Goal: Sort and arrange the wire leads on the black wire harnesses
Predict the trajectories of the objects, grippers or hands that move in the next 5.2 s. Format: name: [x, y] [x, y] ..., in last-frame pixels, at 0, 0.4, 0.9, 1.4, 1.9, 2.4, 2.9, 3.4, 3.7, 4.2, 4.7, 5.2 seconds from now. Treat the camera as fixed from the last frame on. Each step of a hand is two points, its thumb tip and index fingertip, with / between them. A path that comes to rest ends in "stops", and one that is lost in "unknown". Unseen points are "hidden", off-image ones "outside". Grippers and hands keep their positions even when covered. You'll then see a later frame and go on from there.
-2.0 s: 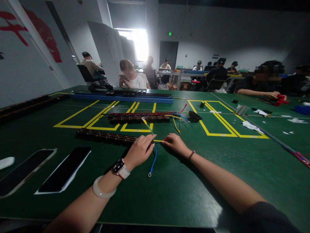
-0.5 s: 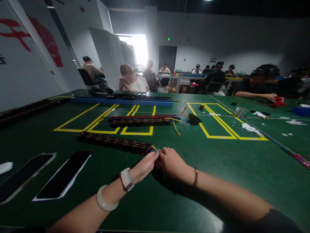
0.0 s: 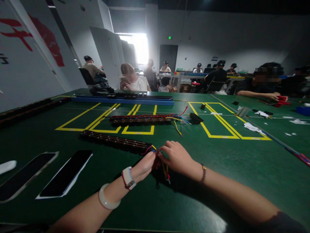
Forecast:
left hand: [162, 151]/[161, 155] [161, 149]/[162, 156] [161, 151]/[167, 156] [160, 150]/[159, 155] [160, 154]/[163, 156] [159, 160]/[162, 161] [161, 153]/[160, 161] [158, 157]/[154, 160] [158, 152]/[153, 156] [152, 144]/[152, 142] [161, 160]/[166, 157] [159, 154]/[154, 160]
right hand: [159, 156]/[162, 154] [163, 153]/[169, 159] [165, 145]/[171, 150] [162, 160]/[157, 160] [158, 145]/[154, 144] [144, 145]/[145, 147] [161, 146]/[162, 145] [163, 147]/[166, 147] [163, 147]/[166, 148] [163, 148]/[165, 148] [164, 147]/[165, 148] [161, 159]/[164, 152]

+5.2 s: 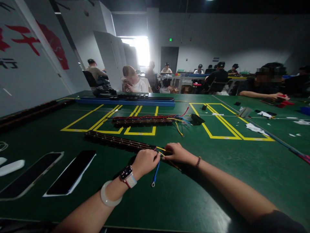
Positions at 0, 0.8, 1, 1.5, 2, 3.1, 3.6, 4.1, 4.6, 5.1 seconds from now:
left hand: [160, 154]/[156, 160] [163, 152]/[167, 155] [163, 152]/[166, 155] [163, 151]/[163, 156] [164, 152]/[162, 160] [161, 152]/[162, 158] [164, 156]/[165, 157] [163, 158]/[164, 157] [163, 155]/[160, 161] [161, 158]/[157, 162]
right hand: [163, 159]/[166, 153] [162, 161]/[162, 159] [162, 163]/[161, 159] [162, 155]/[168, 156] [164, 158]/[170, 161] [164, 158]/[160, 156] [156, 145]/[153, 142] [146, 146]/[146, 143] [165, 147]/[165, 147] [167, 146]/[167, 146]

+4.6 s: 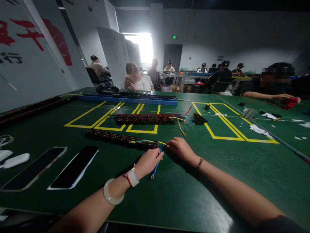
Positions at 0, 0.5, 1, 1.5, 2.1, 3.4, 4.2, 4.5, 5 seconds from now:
left hand: [165, 153]/[162, 159] [162, 156]/[159, 160] [154, 143]/[153, 142] [165, 157]/[170, 152] [163, 153]/[161, 159] [167, 152]/[167, 155] [166, 151]/[167, 159] [167, 151]/[166, 159] [166, 153]/[171, 156]
right hand: [167, 146]/[167, 145] [169, 145]/[168, 145] [169, 145]/[168, 146] [169, 146]/[168, 145] [168, 155]/[169, 150] [164, 159]/[166, 158] [164, 162]/[170, 165] [169, 155]/[175, 160] [172, 145]/[176, 147]

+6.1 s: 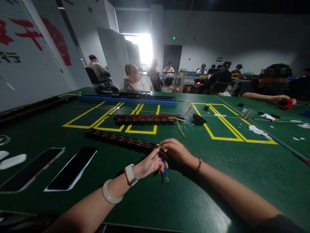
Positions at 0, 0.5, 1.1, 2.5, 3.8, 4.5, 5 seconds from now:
left hand: [161, 147]/[167, 158] [165, 156]/[166, 155] [165, 155]/[166, 158] [161, 153]/[157, 155] [164, 160]/[170, 154] [163, 155]/[161, 160] [165, 151]/[167, 157]
right hand: [165, 151]/[161, 148] [148, 142]/[148, 142] [162, 144]/[162, 141] [169, 143]/[173, 143] [169, 142]/[172, 144] [169, 152]/[169, 152] [166, 154]/[166, 153]

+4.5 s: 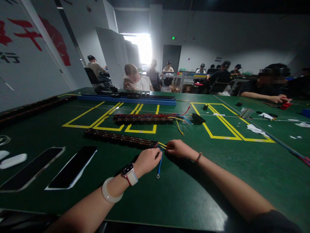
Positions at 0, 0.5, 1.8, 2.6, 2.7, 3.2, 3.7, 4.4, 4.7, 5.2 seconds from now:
left hand: [162, 153]/[161, 158] [165, 149]/[166, 155] [164, 151]/[165, 158] [163, 150]/[165, 156] [162, 150]/[165, 156] [161, 152]/[164, 155] [163, 153]/[164, 155] [166, 152]/[165, 158] [164, 153]/[162, 159] [161, 155]/[156, 160]
right hand: [168, 151]/[168, 150] [165, 153]/[165, 152] [165, 162]/[170, 166] [168, 147]/[171, 146] [165, 150]/[167, 149] [165, 155]/[160, 152] [146, 141]/[148, 141] [163, 143]/[163, 142] [165, 147]/[166, 148] [166, 145]/[167, 145]

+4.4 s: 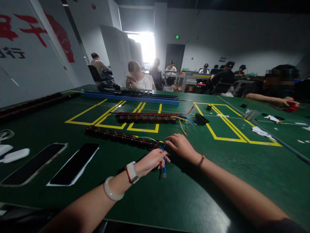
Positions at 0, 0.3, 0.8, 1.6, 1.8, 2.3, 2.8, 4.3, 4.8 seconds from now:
left hand: [168, 153]/[168, 158] [167, 153]/[164, 159] [164, 155]/[159, 160] [154, 142]/[152, 142] [157, 143]/[156, 138] [167, 159]/[170, 156] [163, 153]/[161, 159] [167, 151]/[166, 155] [167, 151]/[167, 158]
right hand: [166, 143]/[166, 142] [168, 147]/[168, 148] [169, 144]/[169, 145] [169, 146]/[169, 146] [168, 146]/[169, 146] [169, 146]/[169, 146] [165, 157]/[169, 150] [161, 163]/[164, 159] [165, 163]/[170, 166]

